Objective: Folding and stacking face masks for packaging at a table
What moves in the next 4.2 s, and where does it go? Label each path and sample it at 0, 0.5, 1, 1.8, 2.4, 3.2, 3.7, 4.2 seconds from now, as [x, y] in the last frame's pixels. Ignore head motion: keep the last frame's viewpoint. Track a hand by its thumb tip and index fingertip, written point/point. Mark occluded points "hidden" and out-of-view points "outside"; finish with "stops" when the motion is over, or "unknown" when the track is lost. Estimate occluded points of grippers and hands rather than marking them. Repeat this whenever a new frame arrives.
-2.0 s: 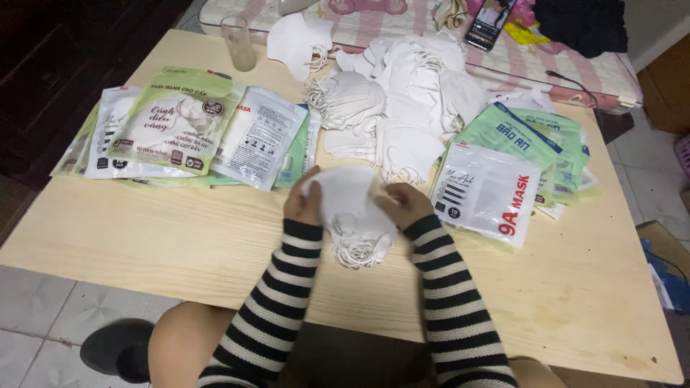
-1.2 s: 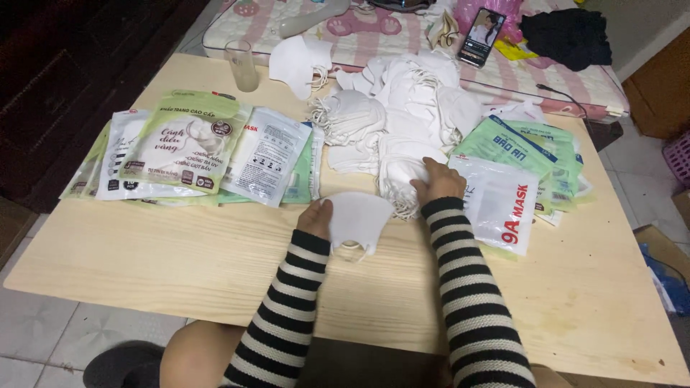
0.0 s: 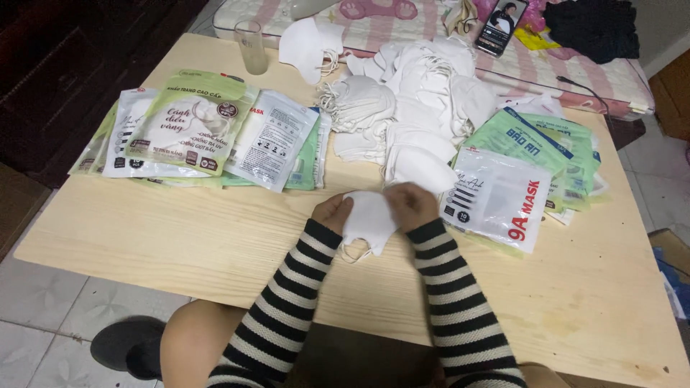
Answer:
white face mask: [423, 169] [419, 172] [403, 185] [368, 211] hidden hidden hidden hidden
white face mask: hidden hidden hidden [424, 169] [424, 169] [420, 171] [369, 206] [365, 217]
left hand: [347, 197]/[355, 195] [346, 200]/[354, 198] [339, 197]/[347, 196] [338, 193]/[341, 190] [343, 194]/[345, 190] [343, 196]/[345, 194] [339, 195]/[340, 191] [351, 197]/[353, 193]
right hand: [387, 193]/[388, 191] [425, 188]/[449, 167] [423, 177]/[426, 177] [385, 200]/[388, 198] [401, 182]/[403, 185] [423, 187]/[425, 181] [387, 207]/[386, 197] [373, 213]/[382, 193]

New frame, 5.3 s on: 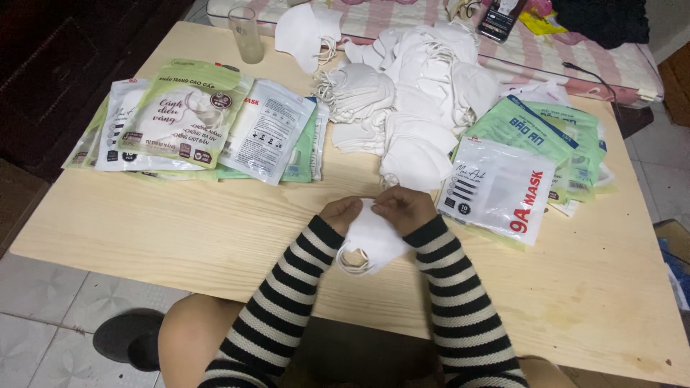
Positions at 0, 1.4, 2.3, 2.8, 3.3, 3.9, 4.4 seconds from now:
stack of white face masks: [371, 236] [361, 230] [368, 217] [364, 215] [355, 219] [361, 219] [364, 215]
white face mask: [418, 163] [385, 196] hidden hidden hidden hidden hidden
white face mask: hidden hidden [418, 164] [415, 166] [384, 192] [393, 196] [433, 171]
left hand: [360, 200]/[369, 203] [343, 193]/[349, 189] [348, 194]/[353, 190] [341, 192]/[346, 190] [336, 193]/[332, 186] [347, 190]/[349, 190] [347, 193]/[349, 193]
right hand: [374, 207]/[375, 201] [410, 187]/[412, 180] [414, 183]/[417, 176] [405, 188]/[409, 178] [372, 222]/[372, 215] [414, 180]/[420, 172] [451, 169]/[455, 165]

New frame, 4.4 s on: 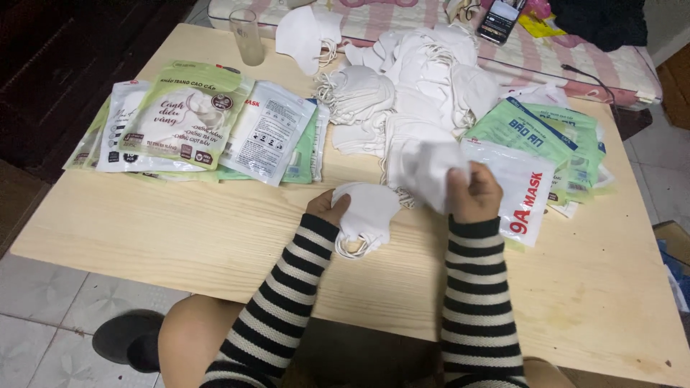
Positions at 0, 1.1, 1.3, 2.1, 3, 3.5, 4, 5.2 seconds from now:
white face mask: hidden [417, 163] [417, 164] [364, 210] hidden hidden hidden hidden
white face mask: hidden hidden hidden [418, 166] [416, 166] [386, 197] hidden hidden
white face mask: hidden hidden hidden hidden hidden [419, 162] [419, 162] [367, 209]
left hand: [348, 194]/[349, 194] [347, 194]/[344, 182] [347, 200]/[338, 167] [345, 191]/[351, 195] [347, 194]/[349, 196] [341, 195]/[345, 198] [343, 192]/[347, 195] [345, 183]/[349, 194]
right hand: [452, 170]/[456, 166] [412, 189]/[413, 175] [412, 186]/[416, 177] [371, 224]/[372, 214] [418, 183]/[417, 179] [407, 195]/[403, 188] [386, 197]/[386, 193] [387, 211]/[386, 200]

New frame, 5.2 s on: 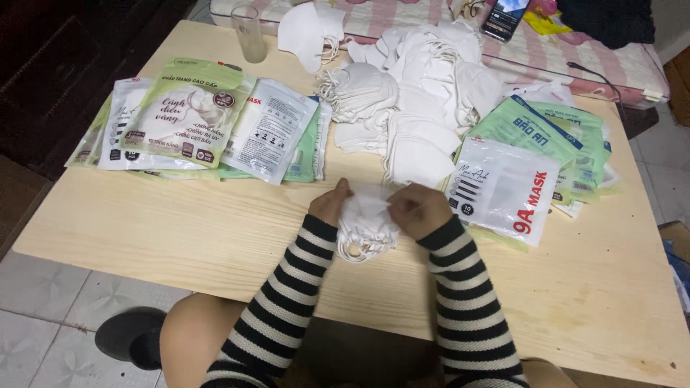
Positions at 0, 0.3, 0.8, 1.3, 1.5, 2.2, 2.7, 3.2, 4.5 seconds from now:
white face mask: [422, 162] [422, 162] [421, 160] [411, 157] [379, 195] [372, 211] [375, 219] [375, 227] hidden
left hand: [347, 181]/[351, 192] [347, 193]/[349, 194] [351, 196]/[355, 192] [344, 189]/[349, 181] [339, 186]/[347, 182] [350, 195]/[357, 191] [357, 198]/[363, 193] stops
right hand: [389, 210]/[388, 199] [379, 210]/[380, 202] [417, 186]/[421, 176] [433, 171]/[433, 167] [403, 189]/[400, 182] [376, 199]/[380, 184] [371, 211]/[374, 186] [368, 210]/[366, 198] [409, 187]/[409, 173]

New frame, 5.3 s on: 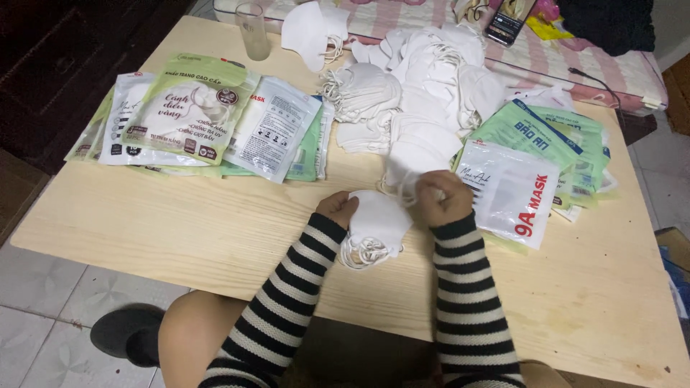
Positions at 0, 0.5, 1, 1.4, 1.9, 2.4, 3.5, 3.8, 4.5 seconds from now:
white face mask: [416, 165] [375, 211] [377, 216] [378, 220] hidden hidden hidden hidden hidden
white face mask: hidden [418, 164] [418, 164] [418, 164] [418, 164] [418, 168] [381, 209] hidden hidden
white face mask: hidden hidden hidden hidden hidden hidden [419, 160] [419, 161] [369, 209]
left hand: [356, 198]/[360, 200] [357, 197]/[361, 194] [358, 197]/[362, 192] [355, 198]/[357, 194] [359, 198]/[362, 193] [358, 198]/[361, 194] [354, 205]/[348, 178] [358, 208]/[366, 197] [337, 183]/[341, 202]
right hand: [419, 186]/[414, 179] [377, 202]/[385, 179] [387, 194]/[389, 189] [381, 204]/[384, 198] [403, 187]/[407, 176] [415, 189]/[419, 182] [412, 186]/[419, 173] [416, 186]/[417, 177] [388, 222]/[386, 215]

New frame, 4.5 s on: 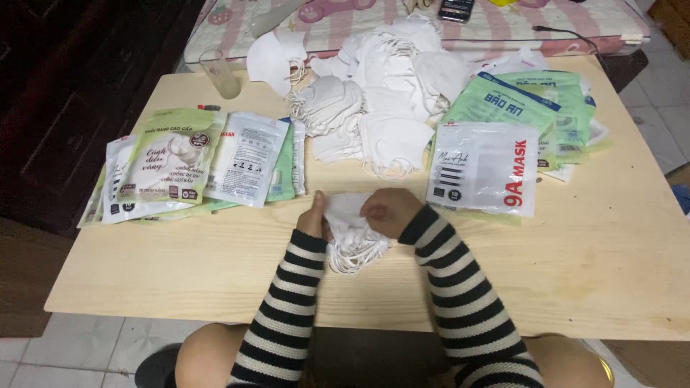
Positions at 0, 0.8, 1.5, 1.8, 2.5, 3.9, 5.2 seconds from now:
white face mask: [398, 143] [401, 142] [361, 174] [362, 169] [366, 167] [356, 206] hidden
white face mask: hidden hidden hidden hidden hidden [397, 147] [398, 165]
left hand: [317, 195]/[328, 212] [337, 205]/[342, 209] [334, 200]/[342, 207] [335, 205]/[341, 210] [337, 204]/[344, 209] [330, 202]/[335, 196] [332, 206]/[339, 204]
right hand: [367, 222]/[364, 215] [410, 162]/[409, 158] [374, 174]/[379, 169] [383, 168]/[394, 148] [392, 145]/[391, 140] [397, 177]/[400, 172] [423, 145]/[433, 131]

